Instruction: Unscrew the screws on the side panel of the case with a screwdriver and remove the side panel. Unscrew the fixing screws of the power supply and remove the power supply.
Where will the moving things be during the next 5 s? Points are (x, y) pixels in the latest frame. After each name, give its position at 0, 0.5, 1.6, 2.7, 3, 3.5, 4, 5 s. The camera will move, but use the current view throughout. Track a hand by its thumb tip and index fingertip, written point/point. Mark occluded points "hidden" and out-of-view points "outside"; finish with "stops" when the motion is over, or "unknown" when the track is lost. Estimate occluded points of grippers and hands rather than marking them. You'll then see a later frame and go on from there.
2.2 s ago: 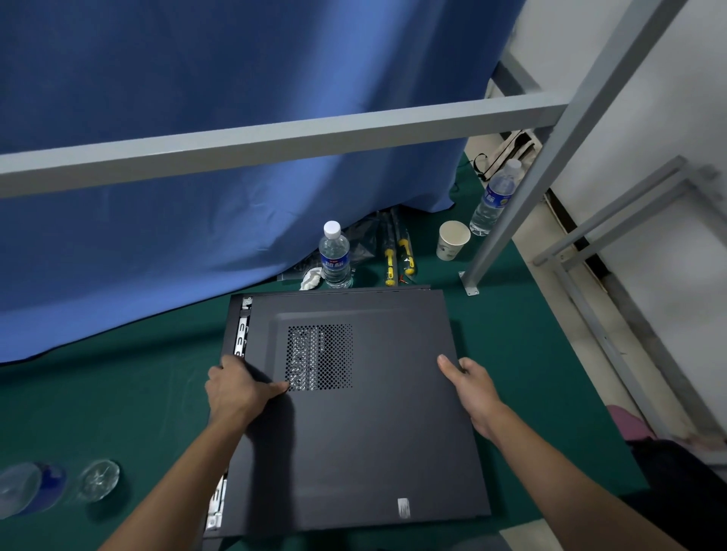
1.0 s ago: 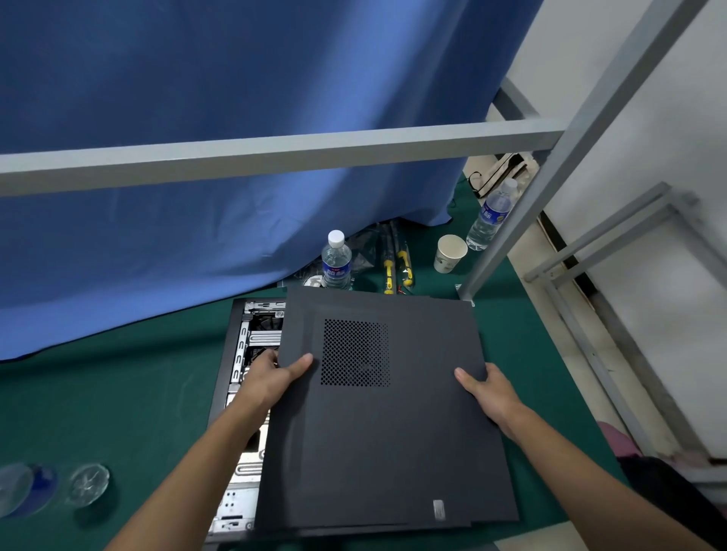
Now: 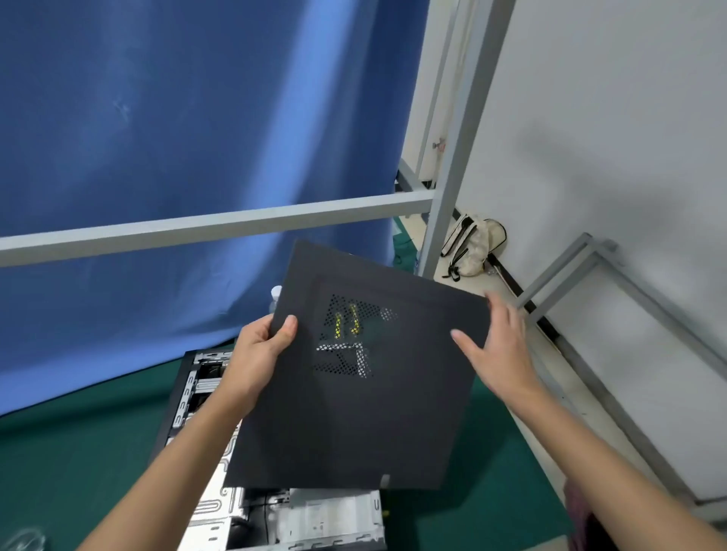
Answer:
dark case side panel with vent and grey inner face: (363, 377) (433, 377) (470, 403) (465, 432) (478, 459) (468, 442) (478, 444) (464, 449)
left hand: (295, 317)/(308, 328) (353, 296)/(360, 305) (425, 330)/(441, 339) (493, 458)/(465, 383) (476, 463)/(472, 411) (363, 444)/(352, 411) (368, 439)/(353, 427) (370, 440)/(351, 431)
right hand: (453, 329)/(488, 291) (474, 309)/(474, 307) (453, 367)/(465, 388) (458, 385)/(459, 401) (433, 394)/(451, 405) (406, 433)/(414, 432) (405, 437)/(416, 439) (392, 464)/(387, 461)

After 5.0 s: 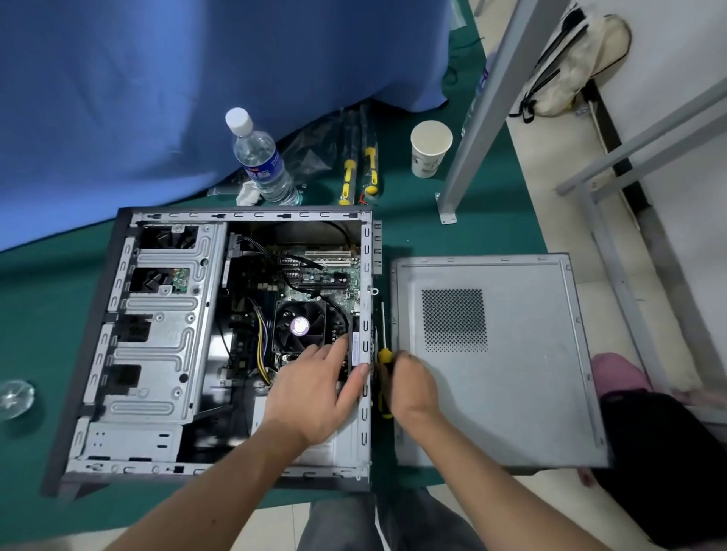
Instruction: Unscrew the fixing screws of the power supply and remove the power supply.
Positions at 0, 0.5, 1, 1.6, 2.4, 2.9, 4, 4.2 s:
green and yellow screwdriver: (385, 357) (412, 348) (395, 365) (406, 325) (393, 319) (227, 318) (173, 289) (173, 289)
left hand: (364, 361)/(347, 334) (365, 361)/(348, 340) (364, 362)/(345, 349) (362, 363)/(347, 343) (328, 376)/(330, 351) (194, 374)/(192, 385) (223, 350)/(237, 315) (223, 347)/(240, 319)
right hand: (399, 367)/(393, 361) (394, 361)/(396, 355) (381, 375)/(376, 365) (391, 341)/(388, 332) (370, 347)/(363, 322) (242, 333)/(260, 309) (348, 306)/(363, 269) (346, 287)/(363, 267)

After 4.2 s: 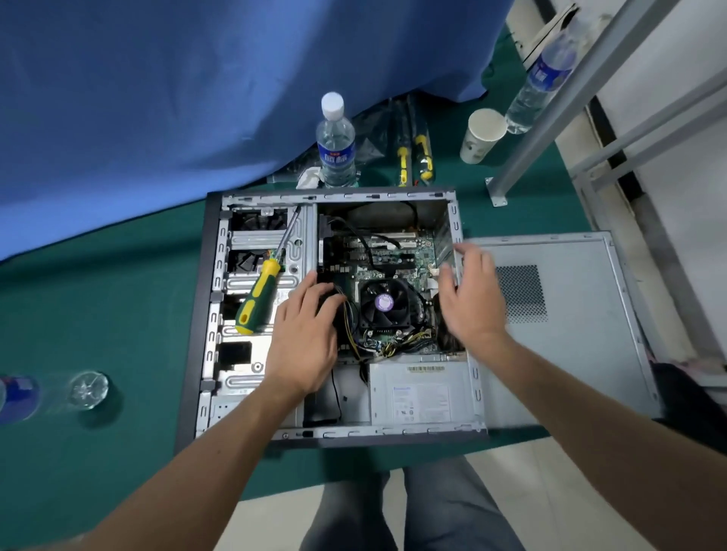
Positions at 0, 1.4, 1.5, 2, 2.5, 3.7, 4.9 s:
left hand: (327, 323)/(336, 297) (375, 361)/(376, 369) (376, 361)/(377, 369) (381, 355)/(380, 367) (367, 327)/(365, 328) (411, 359)/(412, 351) (405, 331)/(402, 336)
right hand: (444, 261)/(454, 243) (448, 249)/(460, 221) stops

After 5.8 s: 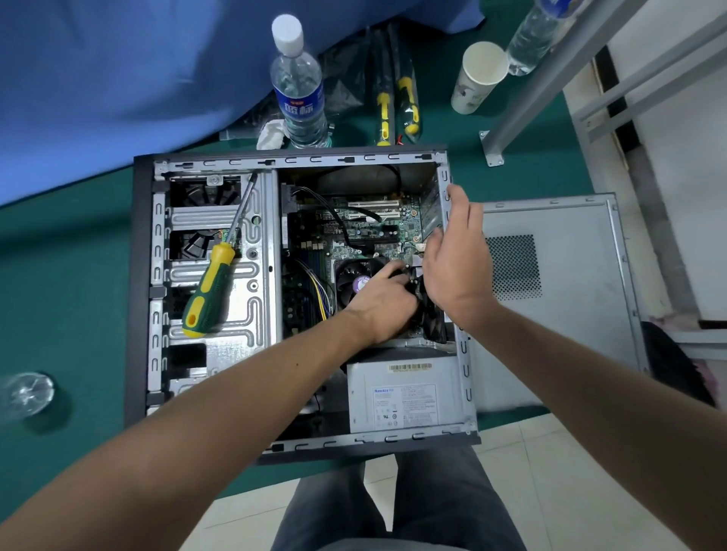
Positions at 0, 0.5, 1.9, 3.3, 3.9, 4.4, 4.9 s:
left hand: (398, 307)/(396, 317) (401, 315)/(394, 319) (394, 321)/(392, 319) (400, 319)/(401, 318) (371, 293)/(385, 271) (238, 250)/(229, 215) (267, 231)/(258, 198)

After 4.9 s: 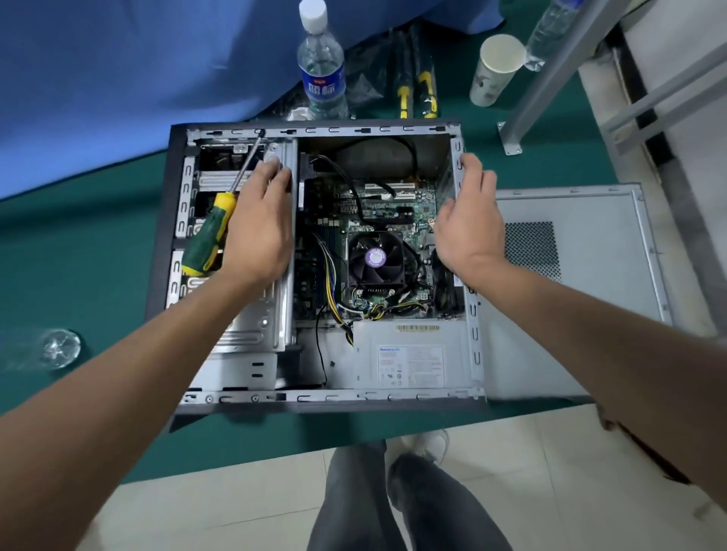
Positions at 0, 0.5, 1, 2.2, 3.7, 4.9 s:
right hand: (451, 198)/(464, 154) (366, 239)/(354, 223) (332, 227)/(323, 226) (313, 236)/(315, 234) (313, 236)/(314, 233) (313, 247)/(321, 238)

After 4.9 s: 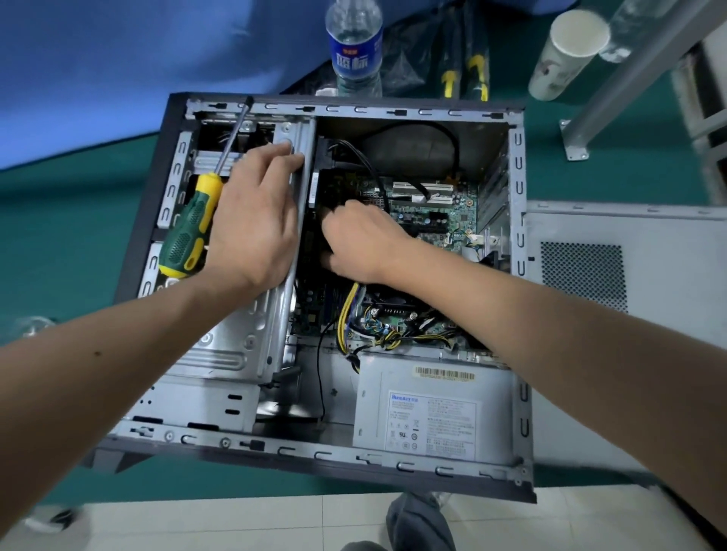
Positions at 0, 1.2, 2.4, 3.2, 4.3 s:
green and yellow screwdriver: (208, 186) (208, 186) (208, 186) (208, 186) (601, 371)
yellow, blue and black power cable bundle: (349, 304) (377, 347) (334, 315) (343, 291) (343, 291)
left hand: (286, 186)/(291, 153) (289, 189)/(291, 156) (290, 195)/(294, 160) (262, 217)/(285, 156) (410, 359)/(377, 311)
right hand: (325, 251)/(336, 242) (370, 332)/(417, 347) (345, 280)/(338, 267) (398, 317)/(385, 288) (648, 437)/(671, 417)

